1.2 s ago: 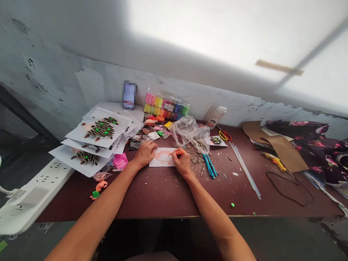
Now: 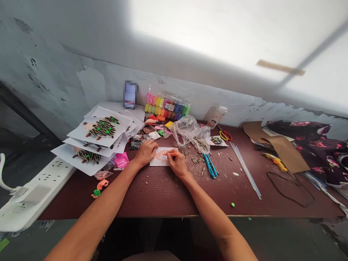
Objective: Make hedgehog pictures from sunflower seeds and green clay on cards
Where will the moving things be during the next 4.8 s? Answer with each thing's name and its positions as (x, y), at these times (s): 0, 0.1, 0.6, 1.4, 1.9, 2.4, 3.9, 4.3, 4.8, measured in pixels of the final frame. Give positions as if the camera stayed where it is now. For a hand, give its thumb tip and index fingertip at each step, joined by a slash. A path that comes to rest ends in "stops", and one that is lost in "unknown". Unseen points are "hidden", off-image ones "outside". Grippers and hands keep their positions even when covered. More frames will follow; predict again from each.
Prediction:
right hand: (167, 152)/(164, 155) (167, 152)/(164, 156) (167, 153)/(164, 156) (169, 152)/(166, 155) (168, 152)/(166, 155) (169, 152)/(167, 156) (170, 152)/(168, 155) (170, 152)/(168, 156) (173, 151)/(172, 155)

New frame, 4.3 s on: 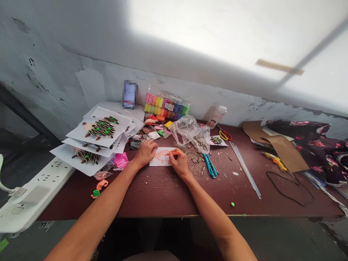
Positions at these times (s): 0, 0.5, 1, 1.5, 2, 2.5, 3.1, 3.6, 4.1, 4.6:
right hand: (170, 152)/(168, 155) (172, 151)/(172, 155) (172, 151)/(172, 155) (172, 151)/(172, 156) (172, 151)/(172, 156) (173, 151)/(173, 155) stops

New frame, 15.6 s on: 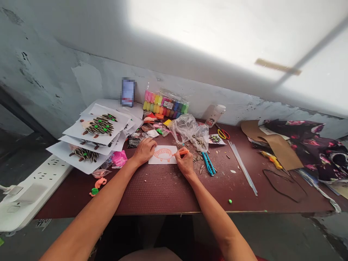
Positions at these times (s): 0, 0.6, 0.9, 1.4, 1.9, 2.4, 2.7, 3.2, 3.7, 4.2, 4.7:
right hand: (177, 152)/(178, 156) (176, 152)/(177, 156) (175, 152)/(176, 157) (176, 153)/(176, 157) (173, 151)/(171, 156) (172, 152)/(171, 156) (172, 152)/(170, 156) (173, 152)/(171, 156) (169, 153)/(167, 156) stops

